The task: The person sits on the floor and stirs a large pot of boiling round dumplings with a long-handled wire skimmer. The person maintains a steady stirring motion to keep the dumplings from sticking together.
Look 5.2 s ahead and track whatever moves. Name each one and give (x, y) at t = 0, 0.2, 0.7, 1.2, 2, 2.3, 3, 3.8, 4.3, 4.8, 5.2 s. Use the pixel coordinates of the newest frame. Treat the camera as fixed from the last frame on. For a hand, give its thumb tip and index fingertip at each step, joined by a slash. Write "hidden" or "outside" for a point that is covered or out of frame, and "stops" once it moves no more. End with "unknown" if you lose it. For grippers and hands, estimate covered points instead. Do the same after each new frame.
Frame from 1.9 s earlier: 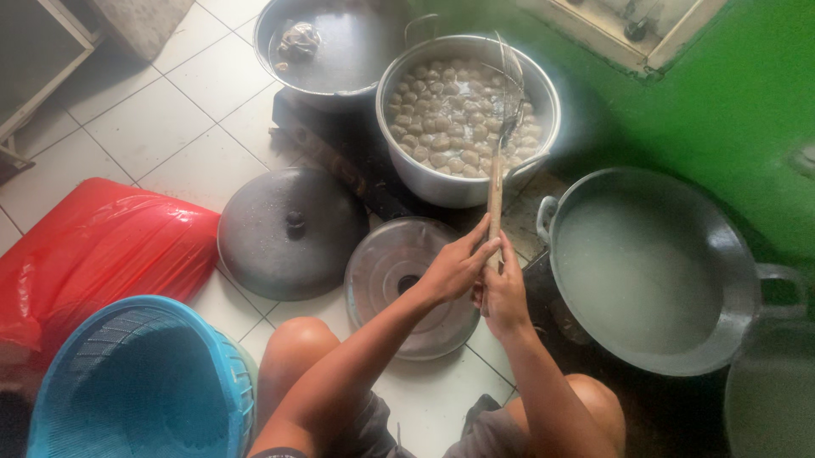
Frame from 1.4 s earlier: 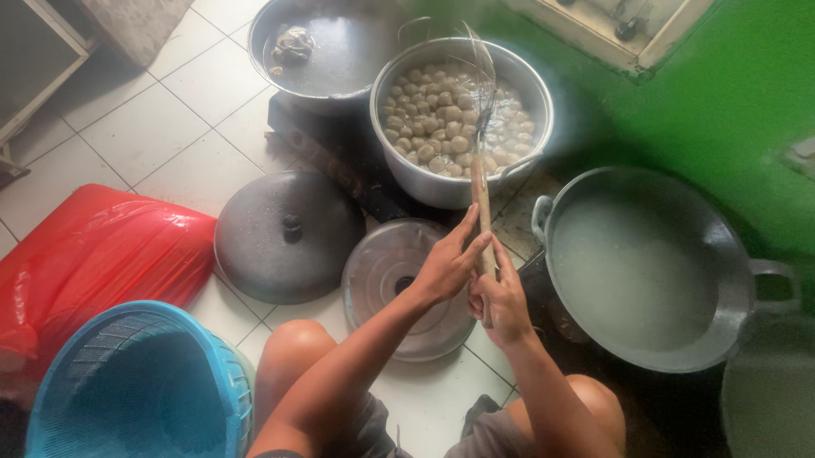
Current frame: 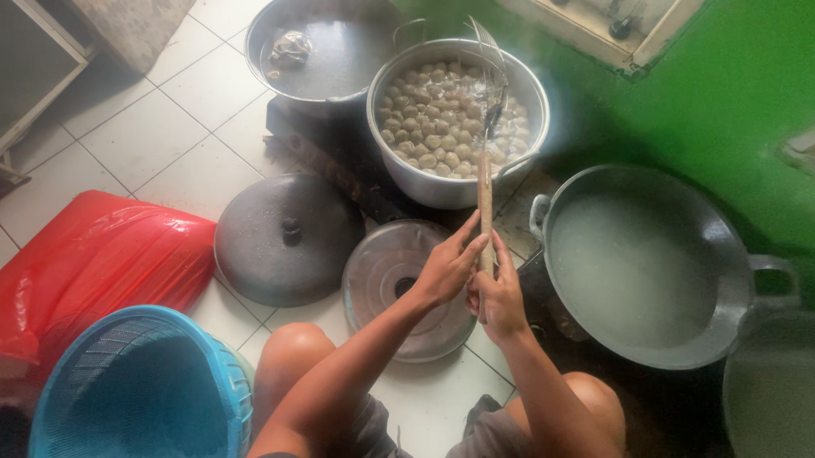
wire skimmer with wooden handle: (484, 156) (470, 155) (492, 151) (482, 157) (476, 151) (498, 156) (463, 146) (494, 163) (470, 149) (507, 156) (481, 167)
left hand: (483, 240)/(476, 210) (475, 230)/(465, 198) (481, 236)/(479, 208) (483, 239)/(475, 212) (474, 234)/(470, 202) (487, 245)/(483, 215) (473, 233)/(461, 198) (491, 250)/(486, 218) (480, 239)/(469, 201) (498, 260)/(498, 223) (494, 259)/(488, 221)
right hand: (474, 276)/(490, 231) (468, 288)/(479, 233) (473, 272)/(493, 230) (474, 274)/(488, 233) (469, 285)/(484, 232) (477, 267)/(493, 230) (470, 284)/(477, 231) (481, 263)/(494, 231) (477, 281)/(487, 234) (489, 260)/(499, 231) (475, 266)/(486, 230)

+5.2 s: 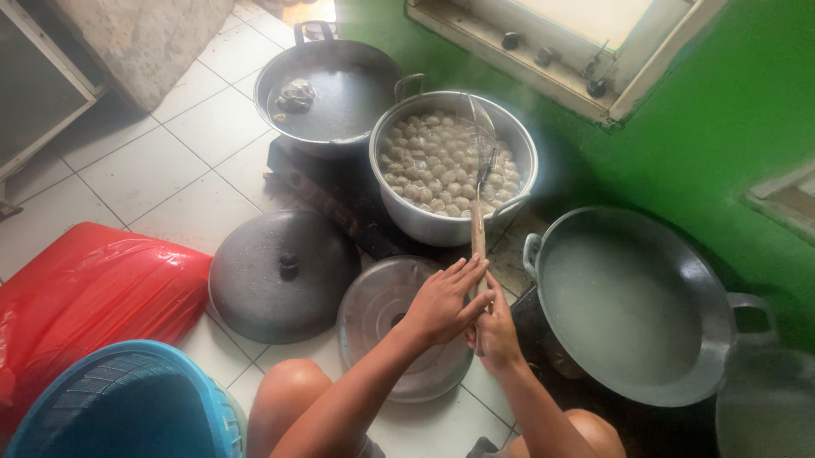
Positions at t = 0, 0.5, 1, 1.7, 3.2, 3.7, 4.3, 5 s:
wire skimmer with wooden handle: (476, 207) (469, 198) (475, 193) (481, 200) (478, 203) (493, 185) (476, 198) (497, 194)

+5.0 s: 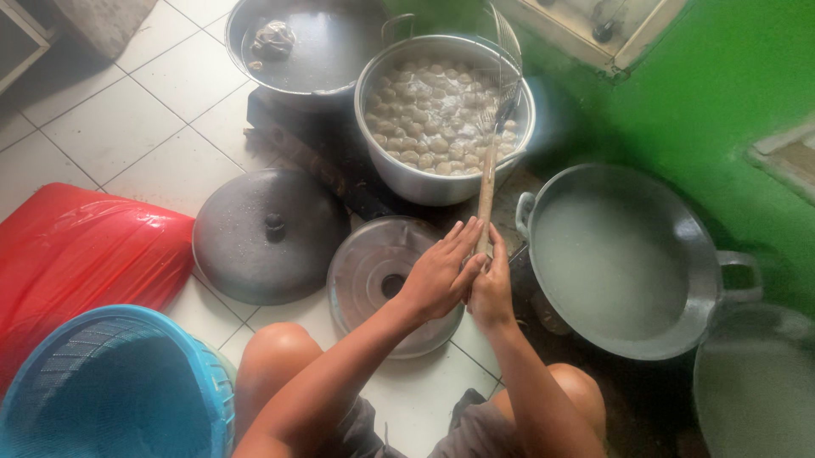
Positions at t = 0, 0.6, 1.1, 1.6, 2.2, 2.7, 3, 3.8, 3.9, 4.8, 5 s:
wire skimmer with wooden handle: (492, 150) (461, 139) (484, 155) (466, 149) (491, 151) (470, 149) (481, 138) (476, 158) (476, 157) (459, 146) (481, 143)
left hand: (482, 259)/(480, 221) (475, 263)/(471, 212) (477, 260)/(477, 221) (479, 264)/(476, 215) (479, 260)/(479, 222) (479, 262)/(475, 217) (475, 263)/(480, 220) (482, 267)/(480, 225) (484, 267)/(483, 225) (473, 280)/(484, 221) (477, 277)/(482, 217)
right hand: (474, 254)/(484, 224) (465, 262)/(471, 225) (472, 256)/(479, 226) (466, 266)/(473, 227) (473, 252)/(481, 223) (472, 258)/(477, 226) (469, 258)/(480, 224) (471, 260)/(478, 225) (475, 263)/(480, 229) (466, 276)/(469, 232) (463, 276)/(479, 228)

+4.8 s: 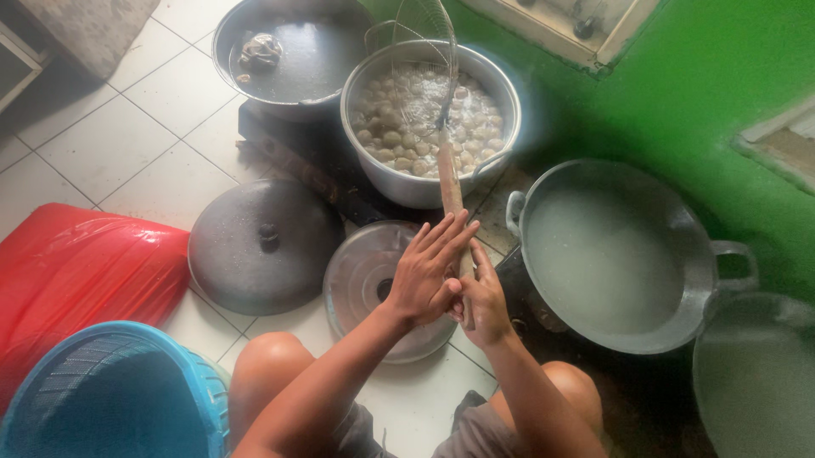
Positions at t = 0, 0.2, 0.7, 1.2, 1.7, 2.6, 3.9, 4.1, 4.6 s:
wire skimmer with wooden handle: (444, 149) (466, 144) (469, 159) (449, 148) (483, 149) (447, 142) (436, 151) (456, 147) (458, 160)
left hand: (463, 280)/(473, 222) (467, 277)/(471, 218) (472, 273)/(470, 223) (465, 271)/(462, 212) (472, 270)/(475, 223) (454, 249)/(453, 203) (458, 247)/(449, 202) (457, 246)/(456, 205) (465, 256)/(462, 220)
right hand: (458, 276)/(460, 233) (456, 278)/(470, 228) (461, 267)/(473, 227) (458, 275)/(464, 228) (464, 274)/(479, 225) (446, 280)/(458, 227) (440, 290)/(454, 233) (447, 273)/(467, 230) (455, 259)/(467, 230)

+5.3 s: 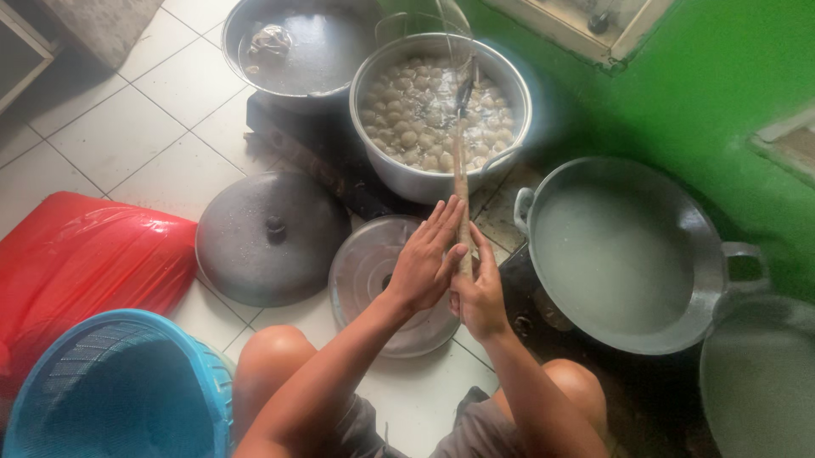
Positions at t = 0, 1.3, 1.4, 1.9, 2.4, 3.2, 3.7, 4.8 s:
wire skimmer with wooden handle: (458, 140) (457, 144) (467, 145) (469, 157) (459, 157) (476, 146) (465, 152) (475, 158)
left hand: (465, 245)/(459, 202) (464, 248)/(464, 205) (465, 247)/(467, 207) (474, 258)/(469, 216) (467, 245)/(464, 205) (464, 245)/(471, 215) (466, 246)/(468, 214) (473, 257)/(475, 219)
right hand: (453, 276)/(467, 225) (457, 267)/(469, 225) (455, 263)/(472, 224) (463, 252)/(470, 225) (458, 273)/(466, 229) (449, 262)/(476, 223) (457, 270)/(469, 226) (462, 255)/(478, 226)

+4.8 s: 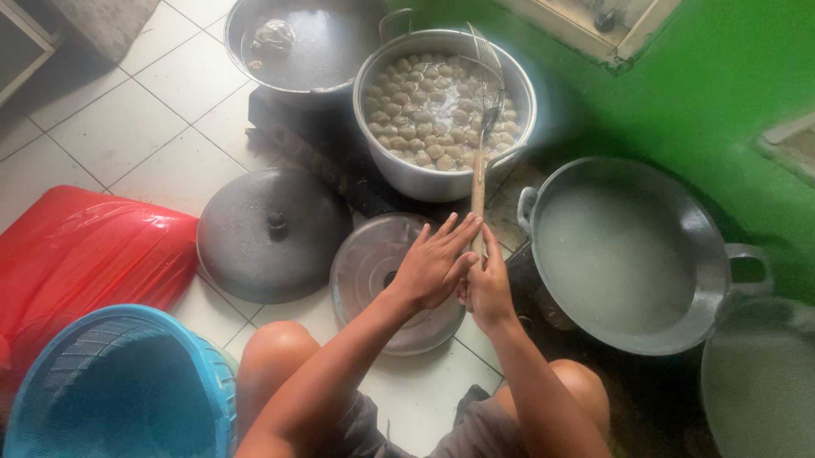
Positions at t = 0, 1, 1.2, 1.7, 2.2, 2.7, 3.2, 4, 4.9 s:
wire skimmer with wooden handle: (479, 156) (456, 149) (457, 135) (479, 156) (472, 151) (467, 144) (491, 149) (464, 150) (478, 152)
left hand: (476, 256)/(478, 218) (449, 258)/(459, 209) (443, 257)/(453, 205) (447, 253)/(457, 221) (448, 253)/(459, 217) (453, 261)/(467, 220) (466, 259)/(473, 220) (472, 254)/(471, 206) (477, 256)/(477, 213)
right hand: (464, 254)/(480, 225) (431, 281)/(450, 231) (422, 277)/(456, 222) (425, 254)/(465, 219) (427, 263)/(446, 224) (434, 275)/(454, 225) (455, 269)/(477, 225) (455, 282)/(470, 229) (466, 274)/(481, 230)

